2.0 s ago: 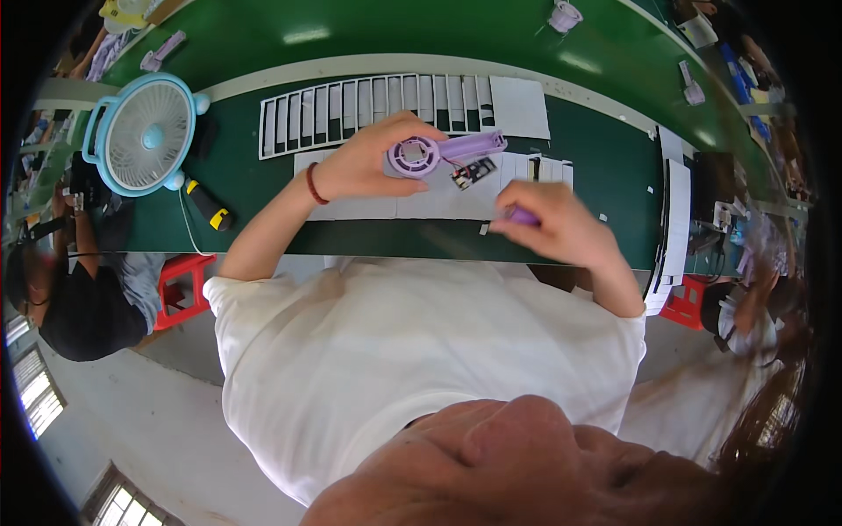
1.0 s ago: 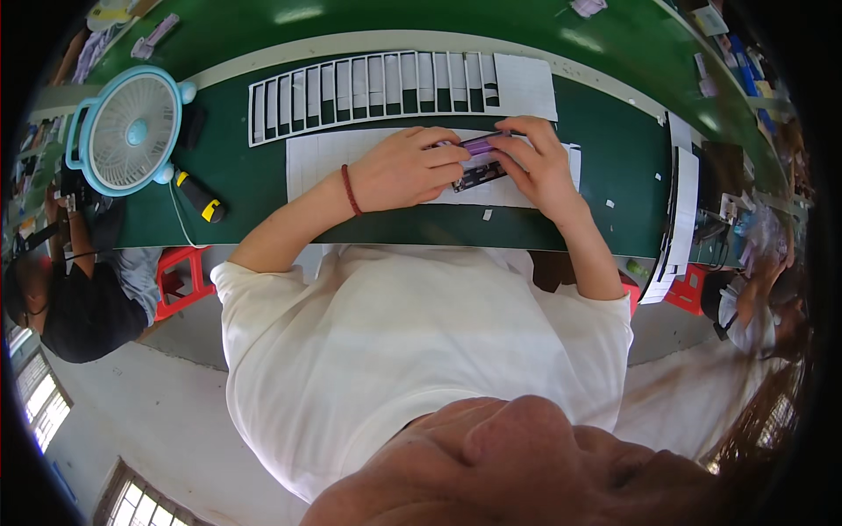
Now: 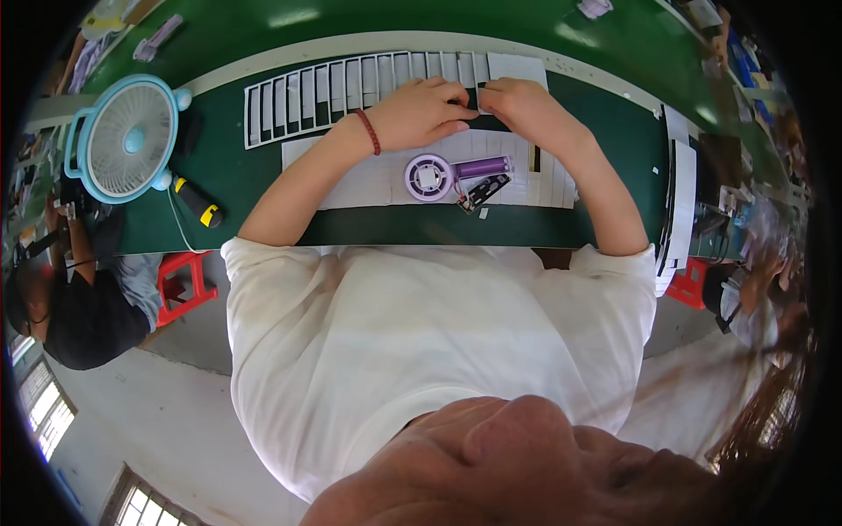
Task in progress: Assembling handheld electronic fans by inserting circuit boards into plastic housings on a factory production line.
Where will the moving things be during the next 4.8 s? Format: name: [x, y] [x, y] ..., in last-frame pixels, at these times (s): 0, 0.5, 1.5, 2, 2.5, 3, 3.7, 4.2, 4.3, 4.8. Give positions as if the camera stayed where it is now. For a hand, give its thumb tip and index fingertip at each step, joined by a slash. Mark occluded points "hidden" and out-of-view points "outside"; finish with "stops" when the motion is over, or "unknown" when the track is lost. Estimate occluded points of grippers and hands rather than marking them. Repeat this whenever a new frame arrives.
lilac handheld fan housing: [451, 174] [451, 174] [451, 174] [451, 174] [451, 174] [459, 173] [458, 158] stops
black circuit board: [485, 189] [485, 189] [485, 189] [485, 189] [485, 189] [479, 196] [479, 185] [478, 185] [477, 185] [490, 171]
small black foam pad: [484, 100] [506, 89] [500, 123] [448, 229] [517, 176] [500, 155] [493, 154] stops
left hand: [459, 128]/[473, 118] [457, 128]/[474, 118] [479, 123]/[484, 114] [562, 148]/[582, 151] [443, 209]/[474, 174] [439, 212]/[468, 186] [439, 185]/[465, 174] [435, 185]/[464, 175] [434, 186]/[461, 176] [452, 181]/[462, 165]
right hand: [494, 109]/[490, 104] [506, 93]/[504, 90] [508, 125]/[505, 116] [465, 231]/[463, 224] [521, 183]/[528, 172] [498, 163]/[503, 157] [504, 167]/[499, 158] [509, 169]/[504, 160] [508, 166]/[504, 158] [556, 151]/[550, 128]

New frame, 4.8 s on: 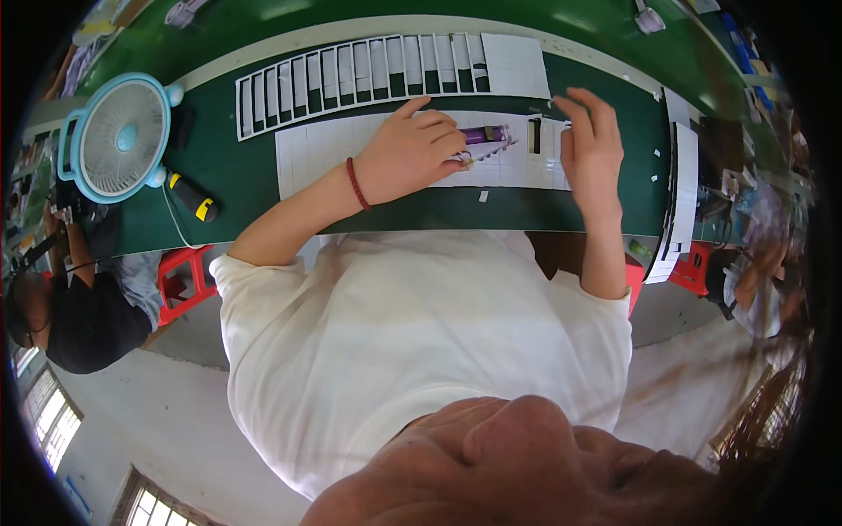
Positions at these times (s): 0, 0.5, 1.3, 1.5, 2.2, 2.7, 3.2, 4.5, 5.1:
lilac handheld fan housing: [460, 138] [456, 139] [459, 148] [459, 144] [460, 135] [450, 135] [453, 133] outside outside
black circuit board: [489, 154] [496, 155] [490, 157] [492, 155] [487, 144] [480, 139] [477, 139] hidden hidden
left hand: [451, 165]/[460, 149] [445, 155]/[455, 135] [441, 158]/[445, 150] [444, 156]/[449, 145] [441, 151]/[441, 141] [441, 146]/[451, 118] [441, 148]/[455, 131] outside outside
right hand: [557, 133]/[550, 109] [495, 175]/[491, 146] [495, 172]/[497, 148] [497, 171]/[500, 146] [490, 159]/[491, 133] [486, 155]/[481, 128] [471, 156]/[468, 127] outside [496, 36]/outside

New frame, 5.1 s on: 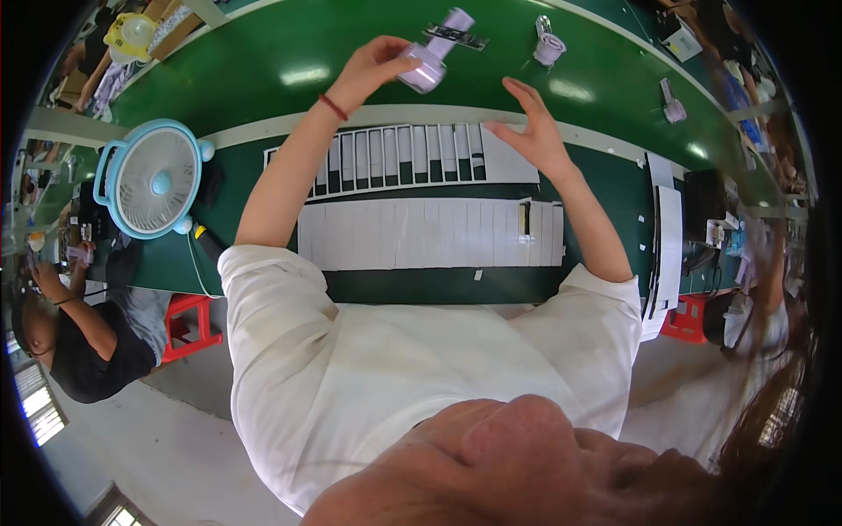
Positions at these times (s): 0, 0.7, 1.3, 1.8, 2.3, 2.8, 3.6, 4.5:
lilac handheld fan housing: [435, 53] [442, 229] [449, 223] [448, 224] [456, 227] stops
purple cylindrical battery: hidden [480, 288] [485, 217] [463, 221] [478, 217] stops
black circuit board: [455, 37] [450, 258] [466, 259] [468, 250] [482, 235] stops
ladder-like white adhesive pad sheet: [400, 155] [400, 155] [400, 155] [400, 155] [385, 163] stops
left hand: [415, 65]/[410, 49] [417, 258]/[451, 232] [434, 248]/[448, 237] [438, 248]/[447, 237] [446, 194]/[452, 190] [454, 182]/[474, 162] stops
right hand: [490, 122]/[499, 84] [473, 300]/[464, 275] [491, 226]/[475, 203] [486, 223]/[477, 211] [468, 149]/[470, 128] [477, 137]/[475, 132] stops

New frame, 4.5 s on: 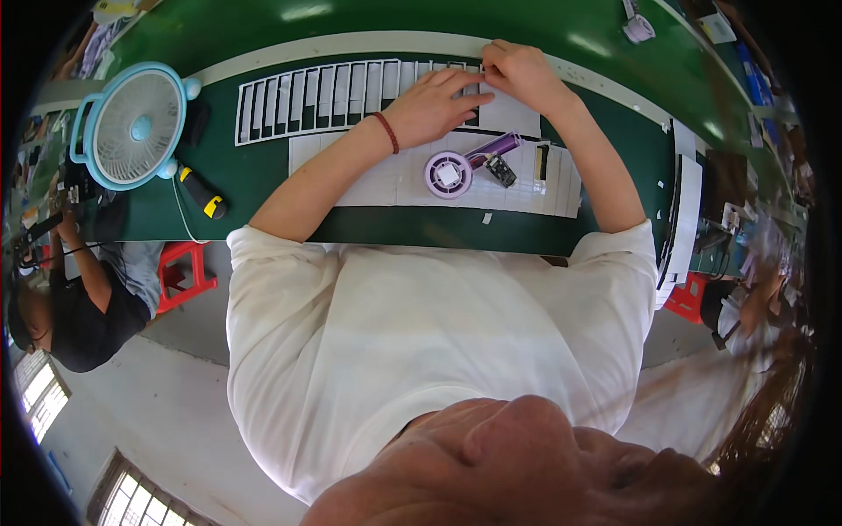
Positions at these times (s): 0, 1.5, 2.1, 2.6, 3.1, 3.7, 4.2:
lilac handheld fan housing: [468, 163] [472, 157] [474, 164] [475, 158] [474, 169] [458, 192] [448, 200]
purple cylindrical battery: [492, 149] [491, 148] [491, 153] [490, 151] [498, 164] [491, 194] [478, 206]
black circuit board: [500, 170] [495, 199] [501, 200] [503, 201] [498, 213] [484, 239] [478, 264]
small black foam pad: [483, 71] [508, 133] [511, 137] [504, 134] [515, 153] [508, 183] [488, 189]
long white adhesive pad sheet: [434, 170] [434, 170] [434, 170] [434, 170] [434, 170] [433, 187] [436, 198]
left hand: [466, 116]/[491, 99] [453, 195]/[480, 174] [455, 191]/[484, 173] [457, 190]/[484, 172] [459, 197]/[476, 187] [448, 219]/[465, 217] [432, 240]/[439, 237]
right hand: [488, 72]/[491, 65] [506, 143]/[513, 138] [502, 149]/[512, 148] [505, 149]/[514, 144] [548, 162]/[563, 149] [511, 220]/[531, 182] [497, 241]/[499, 185]

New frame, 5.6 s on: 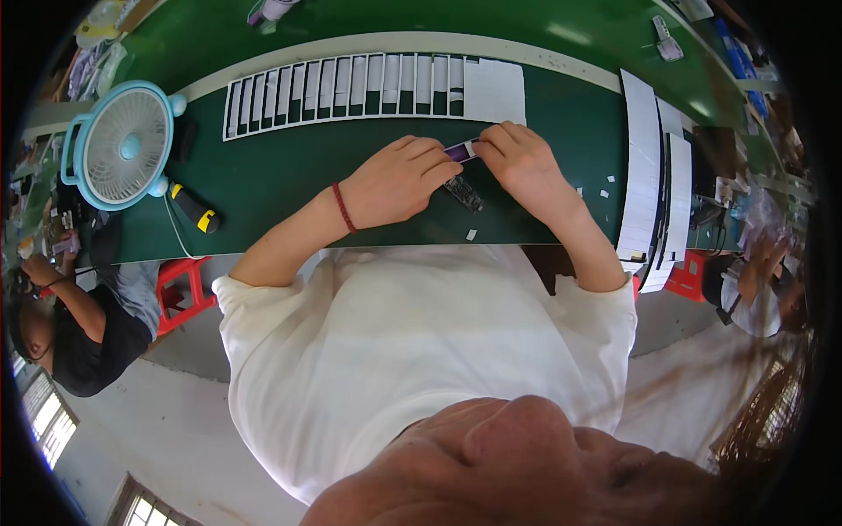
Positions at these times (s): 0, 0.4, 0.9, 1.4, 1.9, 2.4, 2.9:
purple cylindrical battery: [458, 153] [450, 157] [458, 159] [451, 174] [456, 173] hidden hidden
black circuit board: [463, 193] [454, 204] [459, 198] [466, 167] [470, 164] [467, 166] [454, 166]
left hand: [425, 190]/[455, 169] [424, 191]/[451, 176] [428, 191]/[439, 172] [433, 179]/[439, 155] [430, 180]/[435, 168] [430, 177]/[430, 163] [432, 177]/[441, 144]
right hand: [490, 159]/[484, 148] [480, 164]/[478, 157] [554, 152]/[547, 139] [477, 184]/[476, 159] [485, 179]/[485, 157] [478, 181]/[478, 158] [466, 180]/[462, 158]

